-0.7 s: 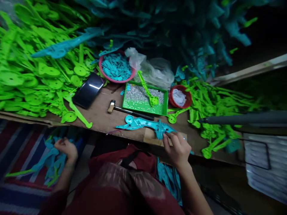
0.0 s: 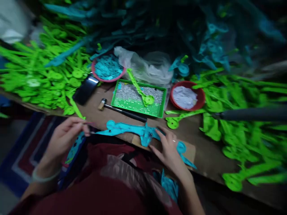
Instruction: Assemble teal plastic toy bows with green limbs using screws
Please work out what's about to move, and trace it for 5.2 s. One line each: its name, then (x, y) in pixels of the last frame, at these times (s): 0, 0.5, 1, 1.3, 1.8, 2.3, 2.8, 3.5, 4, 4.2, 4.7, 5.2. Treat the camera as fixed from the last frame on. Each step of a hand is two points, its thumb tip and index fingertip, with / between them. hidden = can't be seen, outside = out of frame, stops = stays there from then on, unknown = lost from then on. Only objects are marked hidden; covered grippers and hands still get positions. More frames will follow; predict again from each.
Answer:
green plastic bow limb: (139, 89) (139, 89) (139, 89) (139, 89) (138, 91) (127, 94) (108, 102) (123, 121) (123, 118) (124, 119) (124, 120) (109, 101)
left hand: (82, 125)/(84, 124) (114, 134)/(128, 120) (18, 60)/(17, 58) (115, 110)/(115, 110) (140, 90)/(139, 89) (132, 107)/(135, 95) (113, 105)/(105, 89) (126, 132)/(128, 126) (124, 130)/(128, 122) (124, 130)/(129, 122) (120, 124)/(126, 118) (107, 110)/(111, 109)
right hand: (151, 143)/(154, 129) (121, 142)/(115, 134) (132, 129)/(128, 126) (117, 157)/(114, 156) (127, 156)/(123, 155) (134, 128)/(129, 126) (114, 131)/(106, 130) (120, 126)/(125, 126) (118, 129)/(125, 131) (118, 128)/(126, 131) (121, 127)/(127, 130) (126, 130)/(126, 121)

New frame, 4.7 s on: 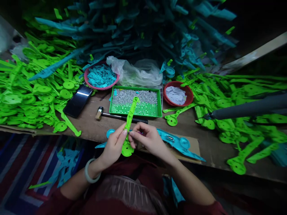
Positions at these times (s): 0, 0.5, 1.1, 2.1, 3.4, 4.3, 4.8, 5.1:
green plastic bow limb: (129, 125) (111, 108) (132, 136) (131, 126) (135, 133) (135, 133) (133, 133) (130, 134)
left hand: (127, 130)/(131, 123) (114, 115)/(117, 114) (134, 134)/(139, 123) (130, 129)/(134, 123) (133, 137)/(138, 130) (133, 140)/(136, 129) (133, 139)/(136, 129) (130, 140)/(133, 129)
right hand: (131, 132)/(135, 136) (136, 135)/(135, 125) (139, 122)/(138, 125) (139, 129)/(131, 126) (139, 133)/(138, 131) (140, 133)/(138, 138) (139, 133)/(139, 137) (134, 133)/(132, 134)

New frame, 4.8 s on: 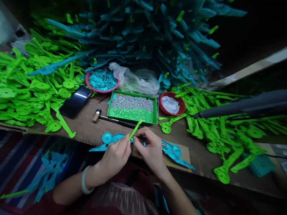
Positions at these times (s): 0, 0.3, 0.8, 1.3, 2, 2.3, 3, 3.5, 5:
teal bow body half: (143, 144) (143, 144) (143, 144) (143, 144) (147, 141) (152, 148) stops
green plastic bow limb: (131, 137) (128, 138) (127, 139) (129, 141) (98, 130) (101, 135) (103, 135) (104, 136) (112, 130)
left hand: (130, 143)/(133, 134) (126, 144)/(130, 133) (126, 144)/(131, 136) (127, 146)/(132, 138) (97, 116)/(102, 125) (98, 119)/(107, 125) (99, 125)/(101, 129) (94, 136)/(87, 126) (117, 134)/(119, 121)
right hand: (136, 137)/(136, 141) (131, 137)/(129, 138) (132, 138)/(131, 139) (134, 142)/(132, 141) (131, 148)/(128, 135) (148, 146)/(145, 133) (127, 140)/(125, 142) (127, 148)/(125, 148) (118, 124)/(115, 124)

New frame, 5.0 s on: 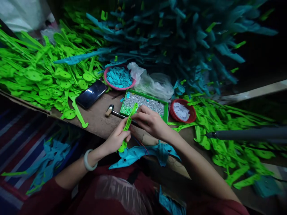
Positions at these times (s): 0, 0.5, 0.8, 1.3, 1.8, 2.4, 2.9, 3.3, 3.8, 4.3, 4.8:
teal bow body half: (161, 150) (161, 150) (161, 150) (161, 150) (161, 150) (161, 150) (161, 150) (161, 150) (161, 150) (166, 149) (164, 141)
green plastic bow limb: (127, 126) (130, 120) (133, 121) (132, 123) (135, 128) (136, 129) (137, 130) (138, 130) (139, 124) (123, 115) (106, 120)
thin red bowstring: (140, 142) (144, 150) (144, 154) (141, 153) (144, 163) (146, 163) (146, 159) (148, 158) (149, 152) (136, 142) (127, 135)
left hand: (131, 130)/(133, 119) (132, 121)/(135, 111) (131, 125)/(137, 113) (130, 128)/(135, 116) (133, 134)/(139, 121) (133, 137)/(139, 123) (134, 135)/(141, 124) (136, 134)/(143, 124) (139, 123)/(145, 117) (128, 103)/(133, 107) (108, 111)/(114, 114)
right hand: (135, 120)/(131, 120) (135, 117)/(135, 120) (135, 119)/(138, 121) (137, 125)/(132, 121) (138, 129)/(136, 129) (138, 130)/(139, 134) (139, 131)/(138, 131) (141, 131)/(140, 130) (143, 123)/(145, 123) (143, 144)/(143, 135) (151, 135)/(149, 133)

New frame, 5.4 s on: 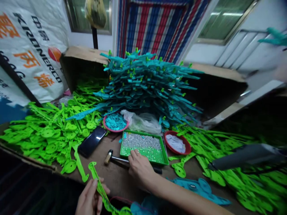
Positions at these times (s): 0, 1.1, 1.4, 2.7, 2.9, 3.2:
teal bow body half: (173, 192) (172, 193) (174, 195) (165, 182) stops
green plastic bow limb: (102, 192) (114, 171) (122, 182) (116, 178) stops
small black-handled hammer: (131, 164) (129, 135) stops
thin red bowstring: (119, 199) (138, 178) hidden hidden hidden hidden
left hand: (95, 179)/(101, 179) (107, 154)/(108, 159) (115, 170)/(116, 173) (111, 165)/(109, 169) (109, 174)/(105, 165) (121, 189)/(126, 178)
right hand: (130, 162)/(130, 161) (144, 180)/(143, 183) (150, 187)/(147, 186) (143, 193)/(139, 177) (136, 182)/(133, 172) (128, 194)/(127, 192)

